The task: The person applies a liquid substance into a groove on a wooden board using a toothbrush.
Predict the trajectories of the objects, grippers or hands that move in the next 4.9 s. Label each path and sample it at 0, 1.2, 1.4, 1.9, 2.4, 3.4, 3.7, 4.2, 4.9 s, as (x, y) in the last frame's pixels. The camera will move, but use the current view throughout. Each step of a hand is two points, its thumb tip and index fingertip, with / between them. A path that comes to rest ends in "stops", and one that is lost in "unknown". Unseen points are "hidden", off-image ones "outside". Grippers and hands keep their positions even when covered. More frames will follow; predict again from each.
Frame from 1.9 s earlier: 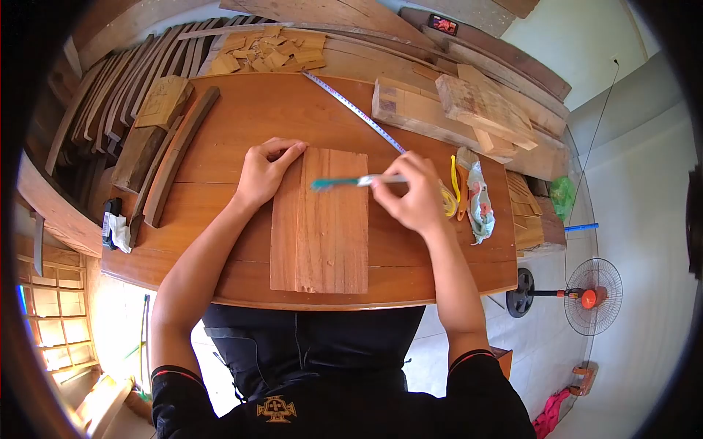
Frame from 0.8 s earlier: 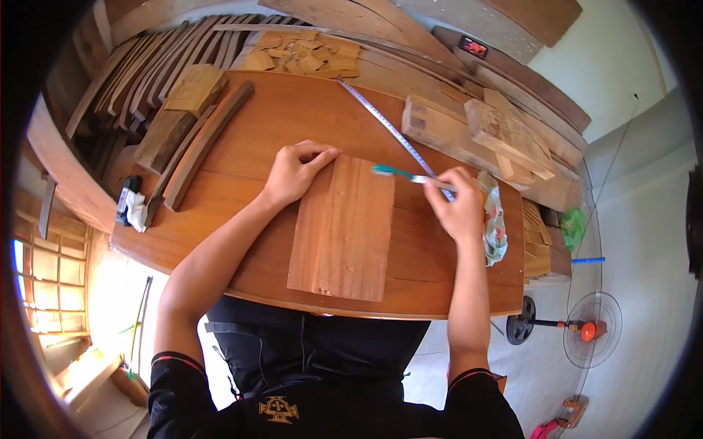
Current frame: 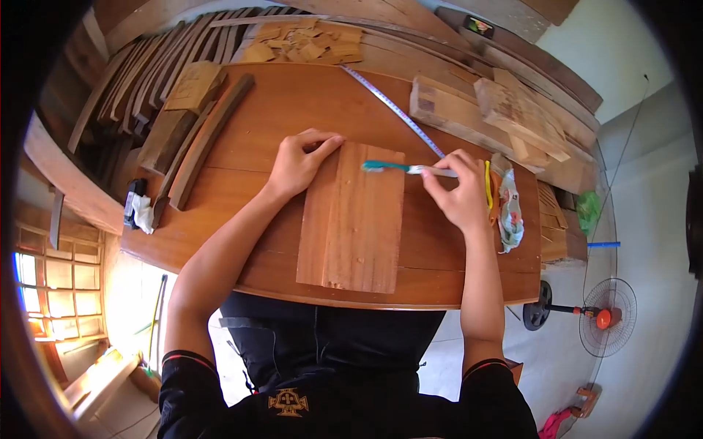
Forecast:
teal and white toothbrush: (410, 169) (429, 183) (426, 211) (434, 189) (432, 198) (419, 179) (423, 169) (419, 176) (378, 212)
right hand: (423, 174)/(439, 175) (442, 191)/(441, 185) (439, 213)/(436, 207) (444, 191)/(444, 180) (445, 197)/(444, 187) (430, 184)/(432, 175) (432, 178)/(436, 169) (426, 182)/(432, 173) (391, 212)/(395, 201)

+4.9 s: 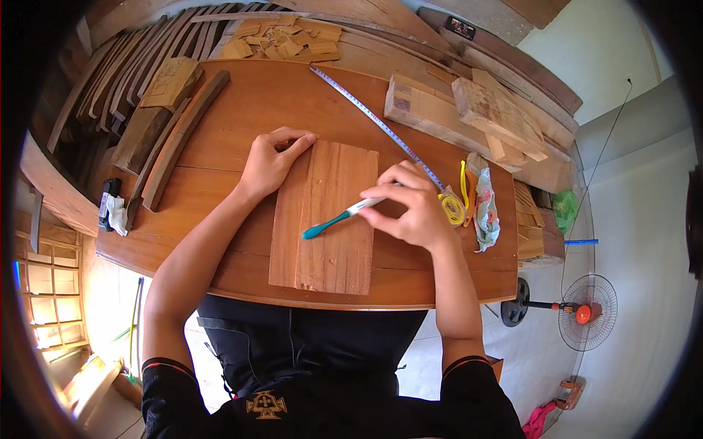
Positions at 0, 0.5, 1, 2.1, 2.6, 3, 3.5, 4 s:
teal and white toothbrush: (350, 212) (349, 205) (354, 200) (407, 170) (404, 183) (391, 198) (406, 192) (410, 200)
right hand: (364, 212)/(368, 200) (364, 204)/(369, 192) (368, 202)/(374, 191) (413, 175)/(419, 167) (410, 188)/(416, 180) (402, 201)/(407, 190) (415, 196)/(421, 186) (415, 205)/(420, 197)

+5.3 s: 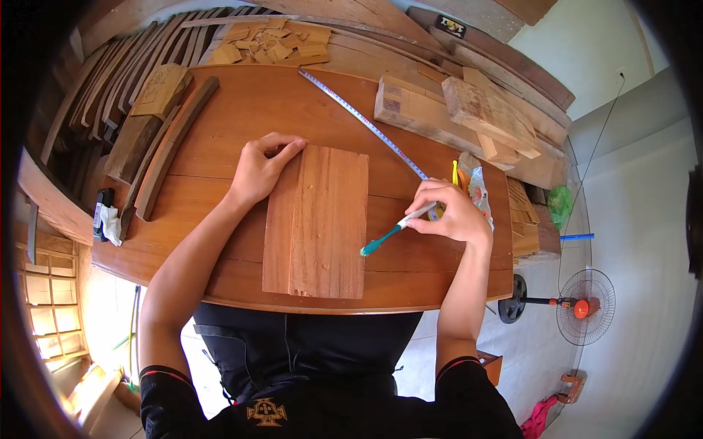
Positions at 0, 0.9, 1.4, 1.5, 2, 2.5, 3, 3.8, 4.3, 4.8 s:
teal and white toothbrush: (401, 225) (394, 244) (357, 255) (366, 238) (350, 219) (325, 257) (328, 259) (328, 265) (357, 226) (359, 203)
right hand: (407, 228)/(412, 219) (402, 246)/(403, 236) (373, 255)/(368, 241) (380, 238)/(379, 224) (364, 221)/(363, 208) (341, 254)/(337, 239) (344, 252)/(338, 237) (344, 265)/(338, 250) (370, 227)/(370, 214) (373, 206)/(377, 194)

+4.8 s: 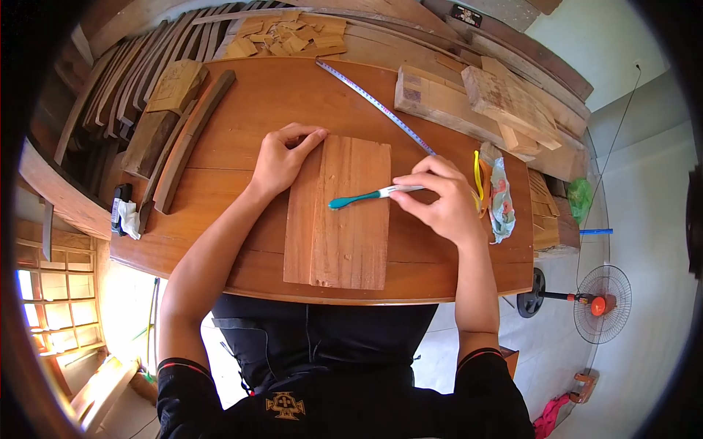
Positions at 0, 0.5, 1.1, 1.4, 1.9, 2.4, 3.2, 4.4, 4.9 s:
teal and white toothbrush: (381, 193) (377, 196) (386, 249) (359, 234) (376, 190) (402, 165) (402, 172) (394, 195) (362, 240)
right hand: (396, 197)/(399, 184) (389, 206)/(391, 193) (401, 251)/(394, 241) (377, 241)/(369, 225) (388, 198)/(389, 186) (408, 174)/(410, 160) (411, 185)/(407, 170) (405, 205)/(398, 194) (378, 249)/(366, 236)

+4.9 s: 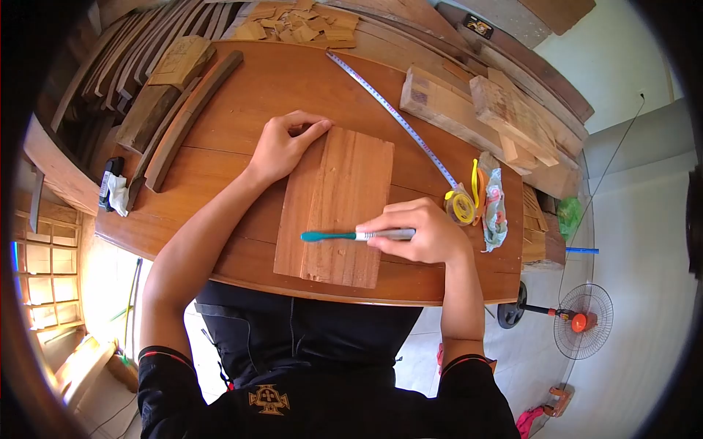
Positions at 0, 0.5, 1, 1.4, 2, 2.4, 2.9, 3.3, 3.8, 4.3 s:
teal and white toothbrush: (358, 236) (375, 244) (379, 203) (373, 215) (380, 240) (375, 257) (375, 212) (367, 215) (359, 268) (372, 215)
right hand: (374, 246)/(362, 232) (394, 243)/(386, 232) (395, 218)/(389, 205) (391, 234)/(384, 221) (397, 251)/(390, 239) (394, 253)/(386, 243) (391, 221)/(387, 208) (384, 224)/(379, 210) (380, 268)/(372, 259) (389, 224)/(385, 211)

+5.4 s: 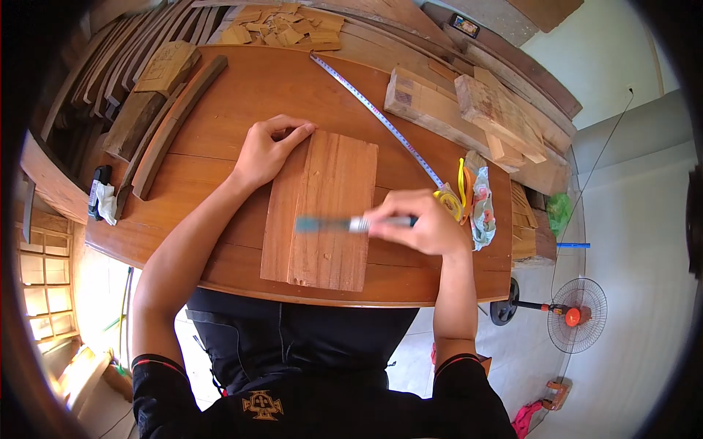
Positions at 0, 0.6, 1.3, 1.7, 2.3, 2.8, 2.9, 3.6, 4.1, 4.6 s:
teal and white toothbrush: (355, 224) (368, 213) (367, 210) (358, 221) (366, 235) (369, 196) (364, 201) (375, 225) (371, 207) (368, 175)
right hand: (371, 239)/(366, 229) (383, 225)/(383, 215) (384, 230)/(380, 219) (376, 228)/(370, 217) (380, 227)/(371, 216) (384, 201)/(380, 187) (379, 209)/(375, 197) (392, 226)/(388, 214) (391, 214)/(389, 205) (383, 192)/(383, 179)

